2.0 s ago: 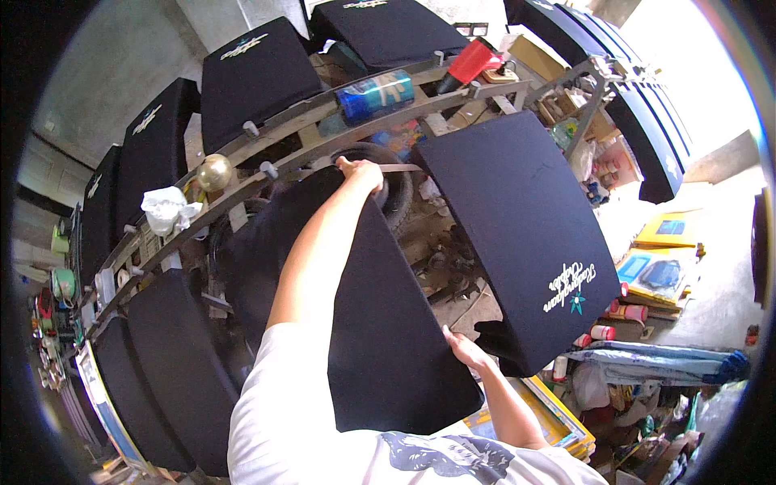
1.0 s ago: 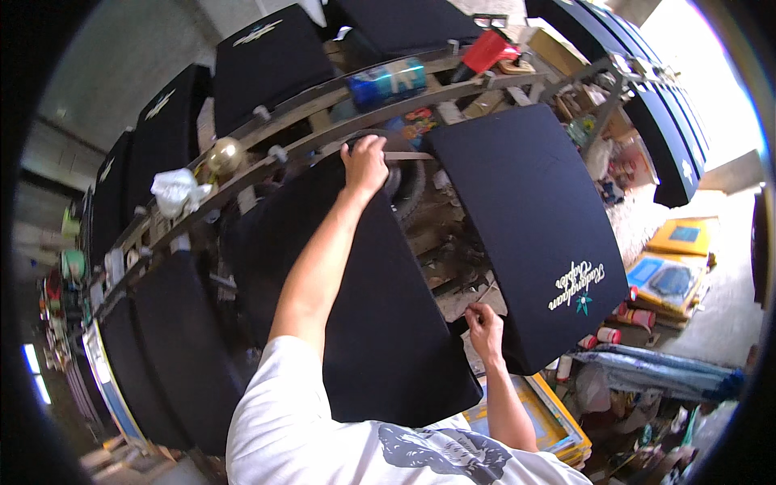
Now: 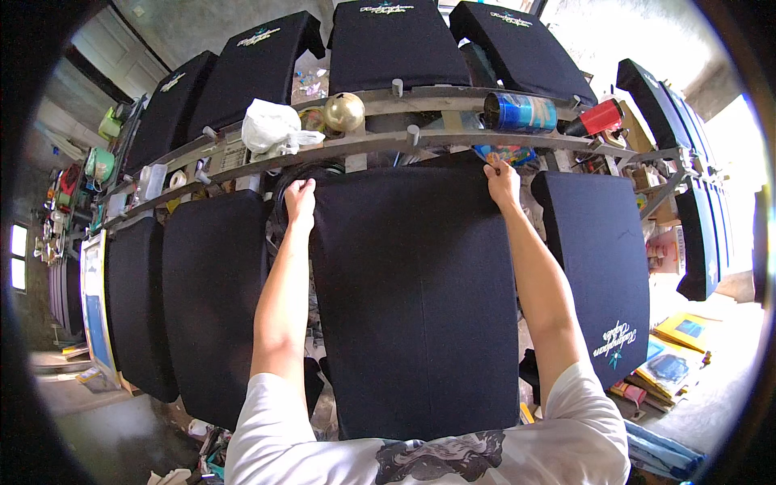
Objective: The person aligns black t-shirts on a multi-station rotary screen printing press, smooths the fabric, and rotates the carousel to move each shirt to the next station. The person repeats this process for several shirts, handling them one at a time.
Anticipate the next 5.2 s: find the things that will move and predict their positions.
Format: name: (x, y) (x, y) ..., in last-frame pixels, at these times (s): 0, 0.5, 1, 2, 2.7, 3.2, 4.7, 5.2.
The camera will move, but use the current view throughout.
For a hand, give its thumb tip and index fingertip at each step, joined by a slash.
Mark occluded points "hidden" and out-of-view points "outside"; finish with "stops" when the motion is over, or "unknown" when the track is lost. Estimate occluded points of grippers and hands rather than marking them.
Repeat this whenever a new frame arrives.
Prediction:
plain black t-shirt: (418, 291) (418, 290) (420, 288) (407, 295) (421, 297) (423, 308) stops
left hand: (311, 177)/(311, 181) (322, 177)/(319, 184) (311, 221)/(319, 225) (318, 360)/(316, 363) (371, 384)/(356, 364) (470, 421)/(471, 392) (380, 418)/(379, 416) (340, 415)/(327, 396)
right hand: (485, 166)/(492, 167) (483, 166)/(491, 170) (425, 171)/(426, 164) (310, 179)/(306, 172) (467, 315)/(465, 307) (503, 398)/(504, 391) (469, 415)/(470, 404) (516, 396)/(522, 376)

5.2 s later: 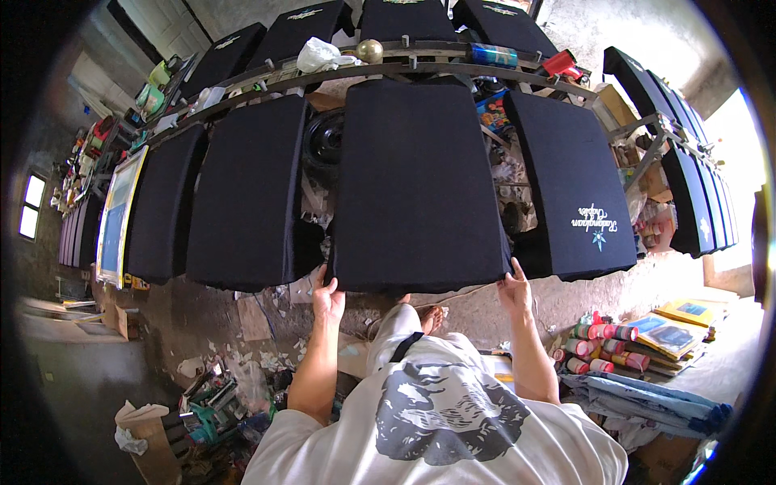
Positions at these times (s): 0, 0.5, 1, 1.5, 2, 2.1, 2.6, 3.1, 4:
left hand: (334, 277)/(325, 262) (333, 290)/(323, 274) (407, 282)/(406, 254) (407, 147)/(407, 126) (386, 110)/(356, 102) (388, 121)/(356, 113) (382, 216)/(348, 200) (440, 272)/(434, 242) (383, 154)/(365, 139)
right hand: (505, 272)/(509, 256) (503, 282)/(514, 264) (414, 281)/(412, 256) (413, 144)/(414, 126) (428, 103)/(455, 92) (430, 114)/(460, 102) (442, 209)/(474, 188) (443, 253)/(460, 229) (413, 178)/(425, 155)

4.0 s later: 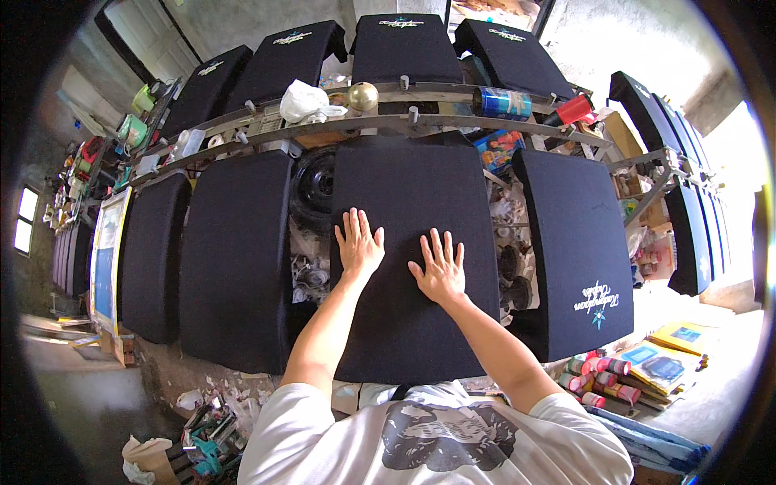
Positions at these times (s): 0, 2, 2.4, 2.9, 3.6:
plain black t-shirt: (412, 251) (416, 284) (417, 281) (416, 280) (414, 259)
left hand: (379, 229)/(359, 210) (353, 241)/(355, 222) (356, 214)/(354, 211) (329, 210)/(324, 218) (340, 166)/(339, 162)
right hand: (412, 264)/(426, 235) (395, 243)/(393, 233) (391, 246)/(398, 236) (392, 242)/(396, 231) (401, 176)/(404, 156)

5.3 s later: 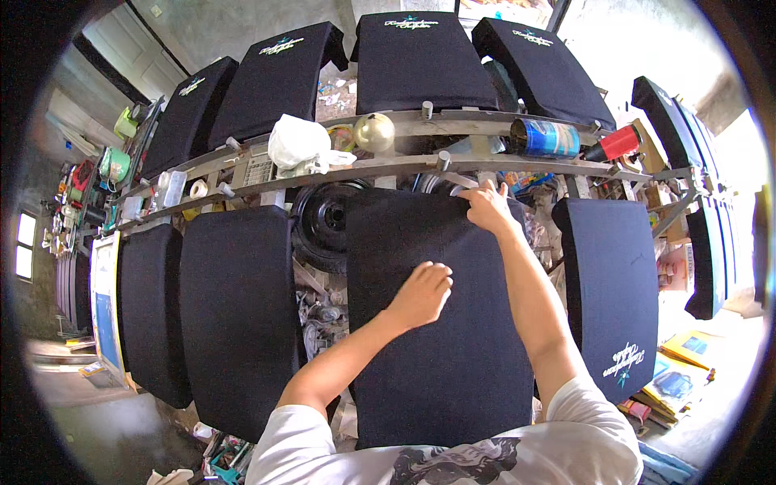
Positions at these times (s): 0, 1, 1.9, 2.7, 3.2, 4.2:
left hand: (445, 290)/(448, 277) (408, 193)/(412, 195) (421, 243)/(426, 235) (411, 258)/(368, 237) (474, 423)/(467, 394) (585, 403)/(592, 377)
right hand: (474, 211)/(463, 195) (466, 209)/(452, 190) (465, 227)/(463, 218) (471, 243)/(506, 220) (485, 404)/(509, 379) (598, 390)/(598, 382)

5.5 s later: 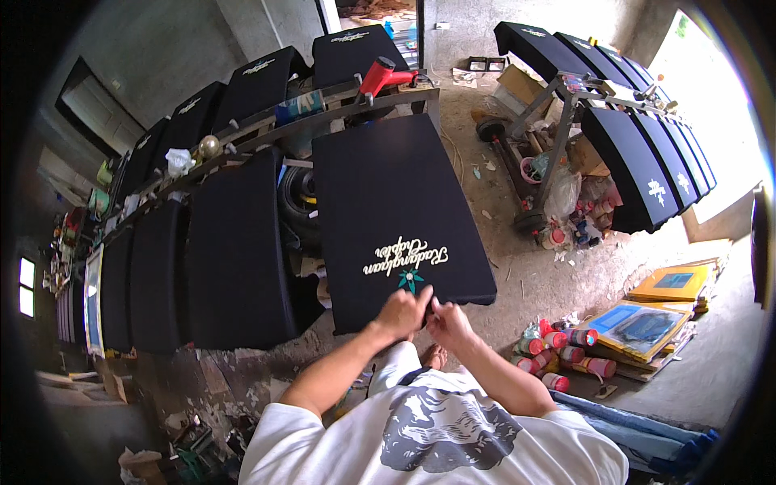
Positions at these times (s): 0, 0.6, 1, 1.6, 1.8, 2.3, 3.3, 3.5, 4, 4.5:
black t-shirt with script and green leaf print: (395, 212) (396, 216) (394, 205) (404, 252) (405, 251) (402, 231) (409, 264) (388, 124) (404, 237) (399, 226)
left hand: (423, 309)/(430, 286) (416, 310)/(428, 289) (428, 293)/(442, 278) (436, 370)/(443, 352) (411, 354)/(409, 351) (335, 309)/(349, 301) (188, 245)/(174, 207) (152, 261)/(130, 239) (298, 321)/(295, 311) (326, 243)/(317, 242)
right hand: (436, 298)/(439, 305) (441, 311)/(445, 296) (453, 295)/(445, 273) (455, 362)/(450, 352) (459, 358)/(453, 355) (487, 283)/(472, 292) (618, 147)/(602, 124) (683, 163)/(679, 124) (526, 265)/(526, 259) (465, 246)/(470, 235)

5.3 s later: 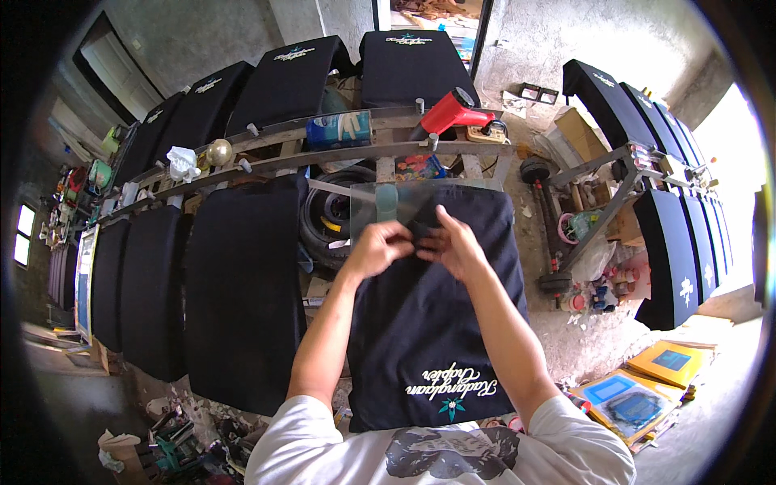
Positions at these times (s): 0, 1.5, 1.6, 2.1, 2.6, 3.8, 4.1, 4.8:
black t-shirt with script and green leaf print: (434, 315) outside outside outside outside (442, 417) (449, 431) (453, 442)
right hand: (435, 220)/(428, 223) (589, 446)/(600, 441) (578, 457)/(589, 452) (557, 469)/(565, 464) (552, 483)/(559, 472) (533, 406)/(537, 401) (532, 423)/(536, 413) (528, 439)/(529, 428)

